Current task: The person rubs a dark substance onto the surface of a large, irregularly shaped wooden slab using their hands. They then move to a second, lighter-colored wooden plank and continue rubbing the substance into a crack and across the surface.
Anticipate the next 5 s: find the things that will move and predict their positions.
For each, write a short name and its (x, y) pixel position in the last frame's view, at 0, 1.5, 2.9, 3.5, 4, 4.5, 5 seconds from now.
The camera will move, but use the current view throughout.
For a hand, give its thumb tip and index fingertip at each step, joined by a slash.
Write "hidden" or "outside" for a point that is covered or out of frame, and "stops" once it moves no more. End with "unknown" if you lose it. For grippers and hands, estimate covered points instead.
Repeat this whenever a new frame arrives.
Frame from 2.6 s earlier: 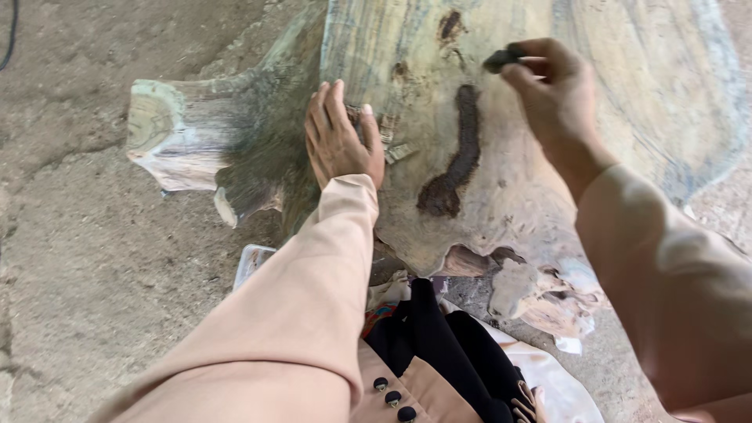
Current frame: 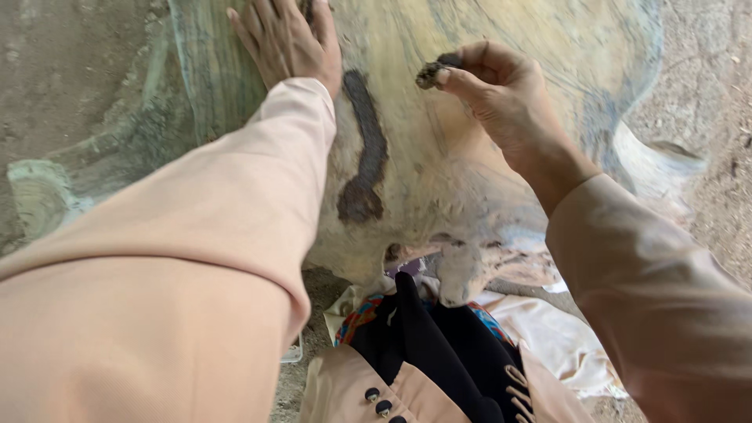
dark putty lump: (449, 61) outside stops
small piece of dark putty: (429, 76) outside outside outside outside outside outside
right hand: (448, 76)/(449, 69) outside outside outside outside outside outside

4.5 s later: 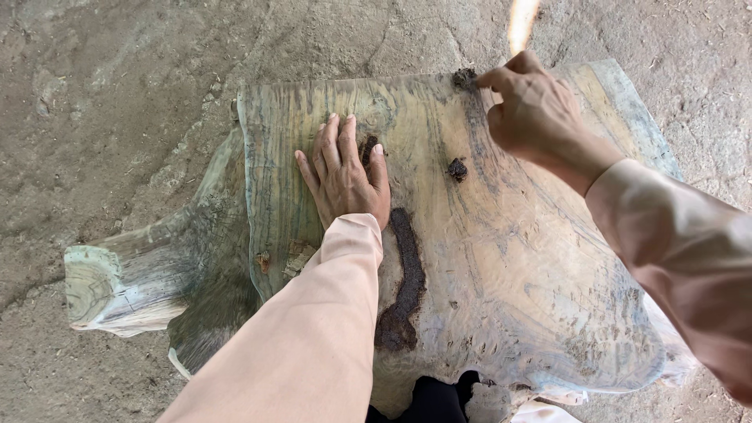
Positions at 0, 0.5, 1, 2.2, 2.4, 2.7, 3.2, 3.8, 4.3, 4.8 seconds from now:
right hand: (510, 106)/(482, 86) (503, 95)/(483, 90) (489, 73)/(469, 69) (499, 76)/(472, 68) (501, 84)/(470, 68) (512, 89)/(473, 69) (521, 93)/(485, 83) (500, 108)/(483, 89) (490, 105)/(467, 88) (494, 104)/(462, 68)

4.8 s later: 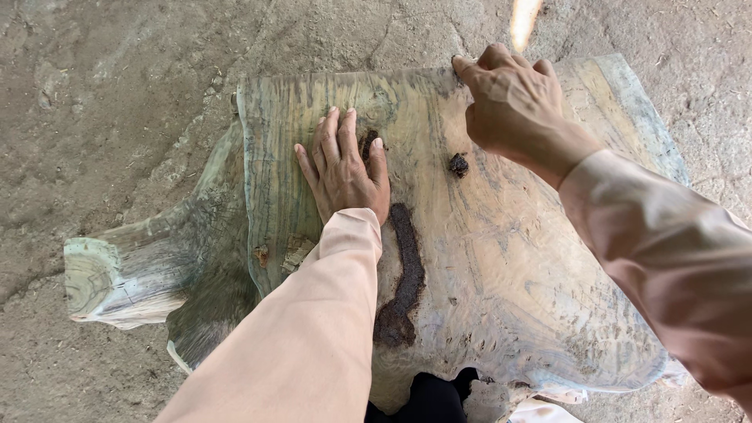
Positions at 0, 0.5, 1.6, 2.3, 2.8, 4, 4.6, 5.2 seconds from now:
small piece of dark putty: (465, 66) (467, 72) (462, 73) (463, 76) (462, 76) hidden (454, 79) (460, 81)
right hand: (493, 100)/(462, 63) (494, 116)/(466, 81) (493, 109)/(466, 72) (495, 90)/(469, 70) (496, 103)/(469, 73) (466, 74)/(475, 91) (461, 98)/(457, 103) (489, 120)/(452, 91)

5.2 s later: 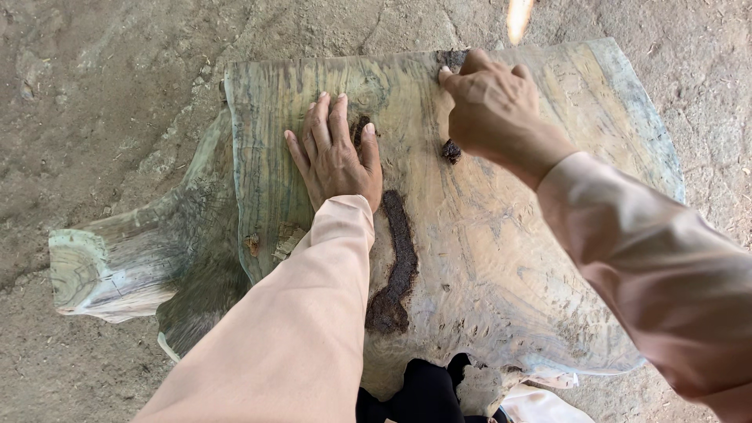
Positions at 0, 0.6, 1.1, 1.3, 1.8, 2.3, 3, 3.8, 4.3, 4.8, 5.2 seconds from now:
right hand: (481, 102)/(444, 72) (491, 86)/(454, 51) (502, 55)/(454, 41) (494, 37)/(444, 33) (484, 35)/(450, 37) (503, 37)/(460, 36) (523, 54)/(477, 48) (460, 48)/(464, 41) (512, 29)/(484, 16) (539, 23)/(515, 19) (481, 34)/(441, 33)

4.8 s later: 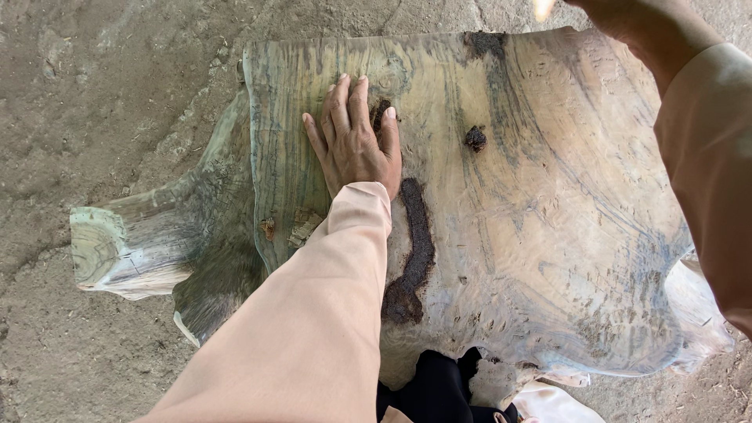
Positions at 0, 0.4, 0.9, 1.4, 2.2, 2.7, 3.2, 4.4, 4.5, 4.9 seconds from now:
right hand: (576, 1)/outside (512, 13)/(468, 11) (562, 38)/(514, 33) (539, 73)/(497, 50) (517, 70)/(470, 47) (507, 82)/(475, 42) (517, 93)/(477, 48) (504, 60)/(474, 42) (499, 63)/(477, 57) (537, 71)/(469, 31)

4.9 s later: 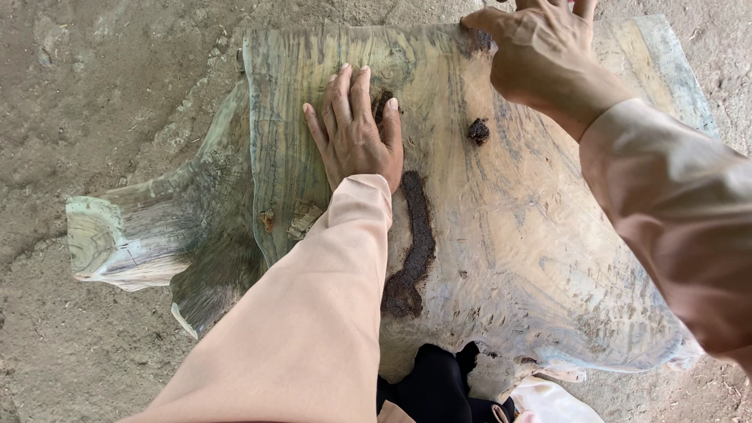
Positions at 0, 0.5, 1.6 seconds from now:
right hand: (541, 61)/(473, 21) (554, 47)/(488, 21) (565, 65)/(513, 34)

